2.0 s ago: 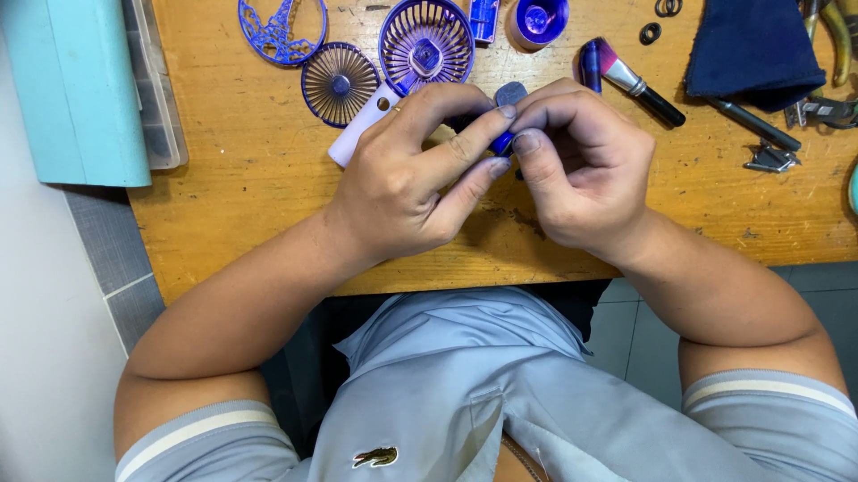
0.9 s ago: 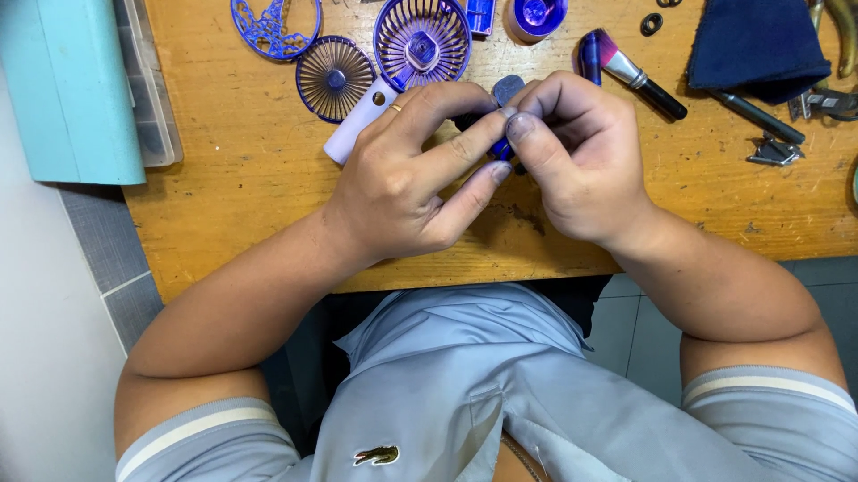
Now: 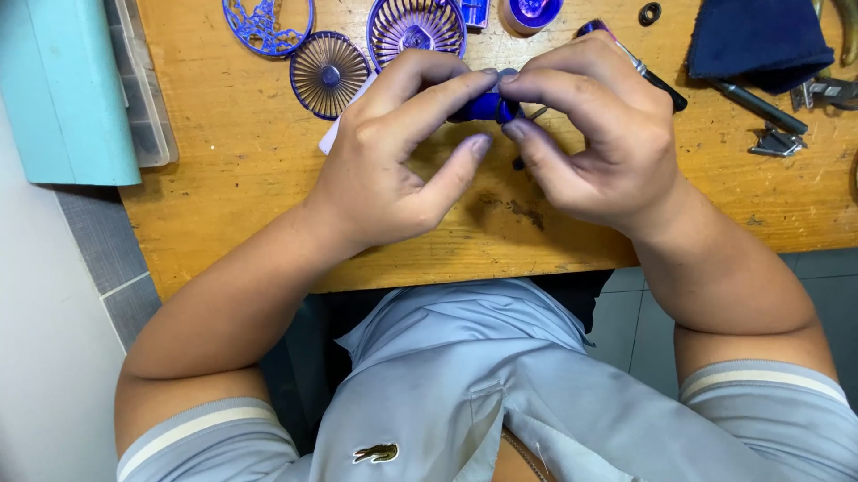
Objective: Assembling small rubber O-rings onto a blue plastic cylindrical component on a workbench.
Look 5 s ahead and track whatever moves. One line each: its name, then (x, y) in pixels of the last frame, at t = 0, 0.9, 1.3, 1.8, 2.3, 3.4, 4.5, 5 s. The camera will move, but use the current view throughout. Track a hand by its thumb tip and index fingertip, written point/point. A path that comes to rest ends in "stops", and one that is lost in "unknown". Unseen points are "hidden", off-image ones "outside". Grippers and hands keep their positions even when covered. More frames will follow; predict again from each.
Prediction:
blue plastic cylinder with wire: (480, 107) (476, 109) (505, 91) (511, 96) (505, 110) (477, 77) (479, 116) (474, 129)
black rubber O-ring: (503, 107) (481, 108) (518, 87) (509, 96) (505, 108) hidden hidden hidden
black rubber O-ring: hidden outside outside outside outside outside (506, 105) (498, 125)
left hand: (481, 135)/(489, 73) (479, 125)/(486, 49) (474, 113)/(487, 69) (479, 118)/(488, 79) (487, 129)/(496, 91) (457, 101)/(483, 70) (493, 134)/(509, 84) (496, 145)/(501, 104)
right hand: (509, 115)/(507, 83) (504, 120)/(487, 87) (520, 97)/(526, 61) (513, 110)/(514, 69) (510, 115)/(501, 102) outside (515, 101)/(508, 95) (504, 113)/(497, 109)

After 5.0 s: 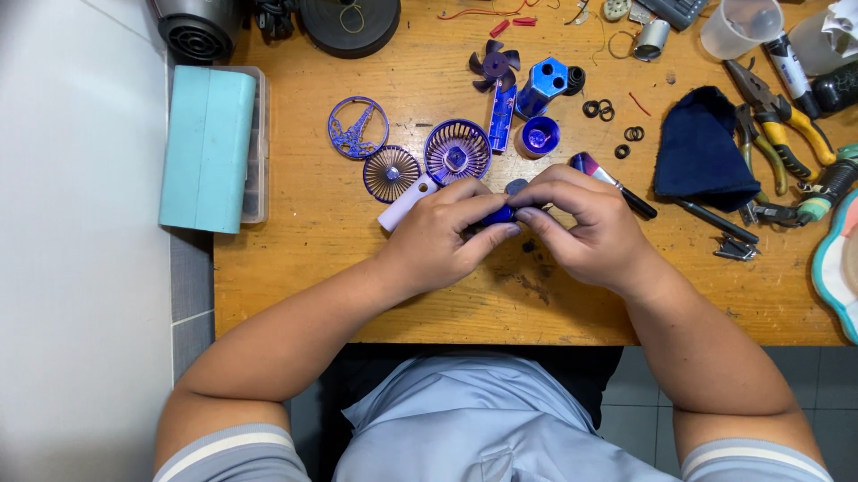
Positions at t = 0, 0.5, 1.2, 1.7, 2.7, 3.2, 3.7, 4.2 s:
blue plastic cylinder with wire: (495, 216) (504, 213) (501, 211) (505, 207) (503, 201) (500, 206) (509, 223) (526, 190)
black rubber O-ring: (512, 212) (515, 212) (510, 210) (511, 207) hidden hidden hidden (494, 190)
left hand: (510, 227)/(515, 200) (511, 225)/(519, 193) (501, 226)/(516, 182) (501, 217)/(524, 178) (499, 211)/(525, 186) (487, 210)/(514, 208) (481, 228)/(508, 237) (488, 204)/(489, 173)
right hand: (517, 205)/(512, 202) (524, 208)/(520, 198) (518, 211)/(510, 201) (519, 205)/(511, 202) (521, 207)/(520, 206) (530, 210)/(531, 190) (510, 234)/(511, 198) (541, 202)/(550, 173)

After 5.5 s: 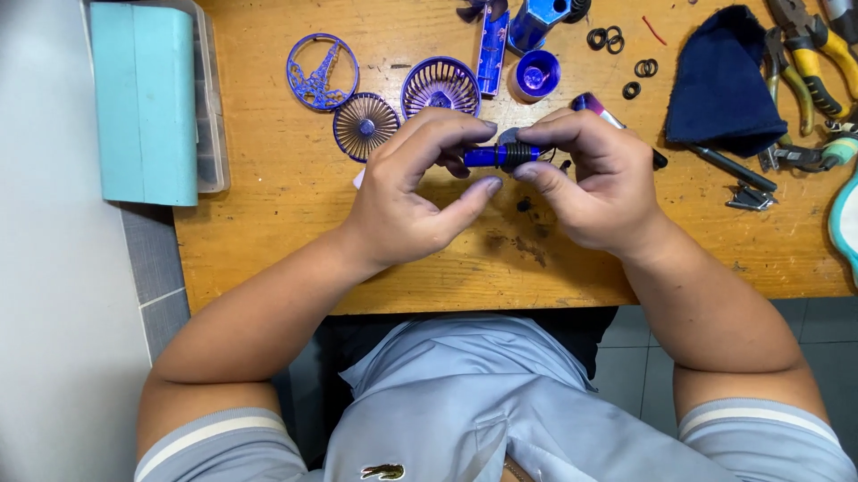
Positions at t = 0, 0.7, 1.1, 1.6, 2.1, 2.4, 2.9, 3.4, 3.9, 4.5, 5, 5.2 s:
blue plastic cylinder with wire: (501, 155) (501, 163) (481, 158) (466, 147) (477, 155) (496, 164) (500, 166) (491, 165) (492, 167) stops
black rubber O-ring: (615, 44) (615, 44) (614, 53) (613, 63) (612, 72) (523, 161) (519, 159) (507, 160) (505, 166) (506, 164) hidden hidden
left hand: (494, 176)/(492, 138) (491, 179)/(505, 150) (489, 169)/(489, 138) (477, 161)/(473, 131) (489, 179)/(484, 125) (494, 185)/(502, 153) (493, 190)/(504, 148) (501, 184)/(505, 146) (494, 180)/(501, 144) (492, 179)/(503, 149) stops

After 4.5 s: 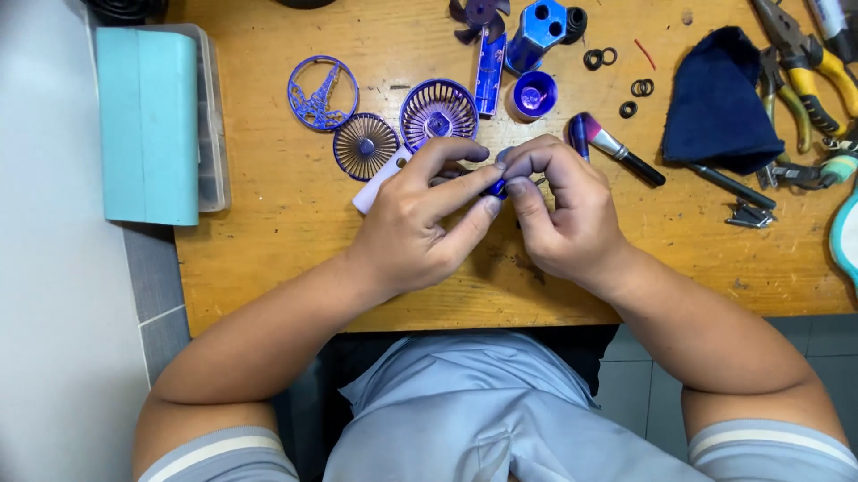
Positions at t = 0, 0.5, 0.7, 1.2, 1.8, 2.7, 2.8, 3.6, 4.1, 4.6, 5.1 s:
blue plastic cylinder with wire: (493, 189) (496, 188) (496, 192) (499, 196) (498, 200) (485, 178) (487, 175) (487, 172) (491, 178) (494, 185) (489, 194)
left hand: (491, 200)/(502, 170) (491, 200)/(504, 172) (492, 201)/(505, 173) (494, 202)/(508, 176) (492, 207)/(510, 182) (483, 182)/(499, 159) (483, 178)/(498, 156) (491, 192)/(497, 155) (496, 196)/(498, 158) (491, 196)/(499, 162) (486, 191)/(500, 177)
right hand: (515, 176)/(514, 178) (513, 176)/(512, 177) (511, 173)/(516, 183) (508, 166)/(521, 189) (510, 167)/(522, 194) (496, 184)/(494, 172) (496, 182)/(495, 168) (514, 170)/(514, 168) (515, 169)/(512, 168) (514, 172)/(509, 174) (504, 176)/(507, 182)

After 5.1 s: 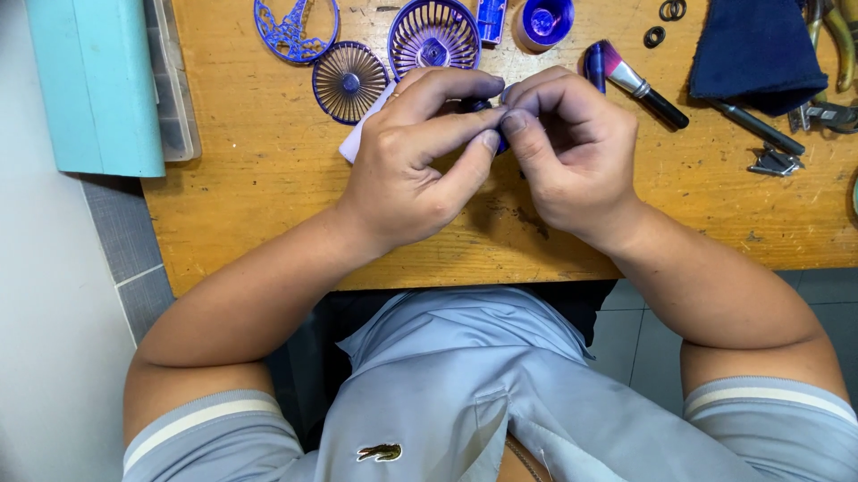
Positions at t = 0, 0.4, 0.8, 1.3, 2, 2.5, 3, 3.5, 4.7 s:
blue plastic cylinder with wire: (493, 134) (499, 109) (480, 86) (466, 74) (498, 116) (491, 117) (502, 118) (501, 123) (508, 105)
black rubber O-ring: (514, 129) (516, 134) (519, 139) (518, 130) (518, 113) (511, 116) (511, 117) hidden (522, 103)
left hand: (489, 130)/(506, 114) (491, 115)/(507, 77) (475, 99)/(490, 59) (467, 88)/(475, 54) (495, 132)/(512, 91) (501, 132)/(506, 98) (495, 127)/(504, 103) (494, 131)/(505, 111) (471, 118)/(499, 85)
right hand: (510, 113)/(514, 120) (516, 84)/(519, 92) (535, 102)/(534, 91) (517, 142)/(533, 123) (524, 113)/(532, 89) (517, 117)/(524, 102) (524, 101)/(515, 103) (521, 103)/(519, 114) (518, 107)/(522, 85)

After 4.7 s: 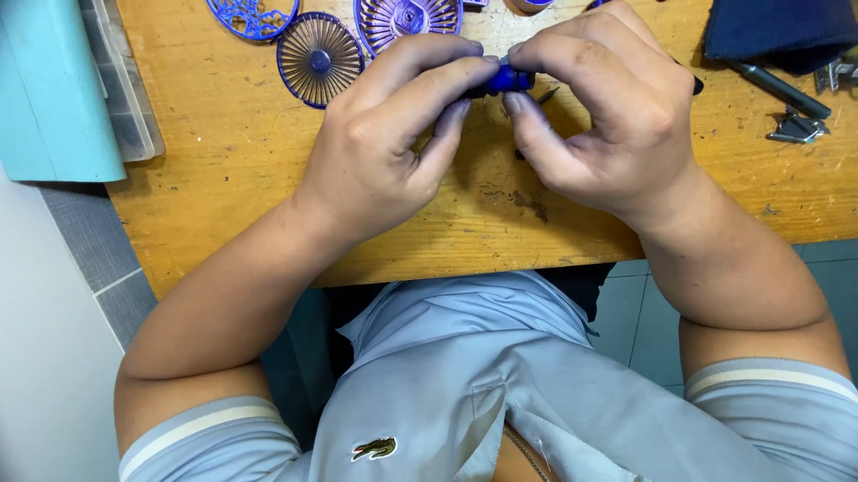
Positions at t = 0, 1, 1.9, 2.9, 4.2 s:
blue plastic cylinder with wire: (500, 82) (498, 79) (511, 85) (520, 78) (514, 93)
left hand: (458, 99)/(488, 59) (468, 104)/(472, 24) (469, 99)/(476, 69) (474, 99)/(477, 67) (477, 109)/(475, 86)
right hand: (512, 84)/(516, 58) (511, 96)/(515, 36) (512, 96)/(519, 59) (521, 95)/(536, 47) (507, 102)/(513, 68)

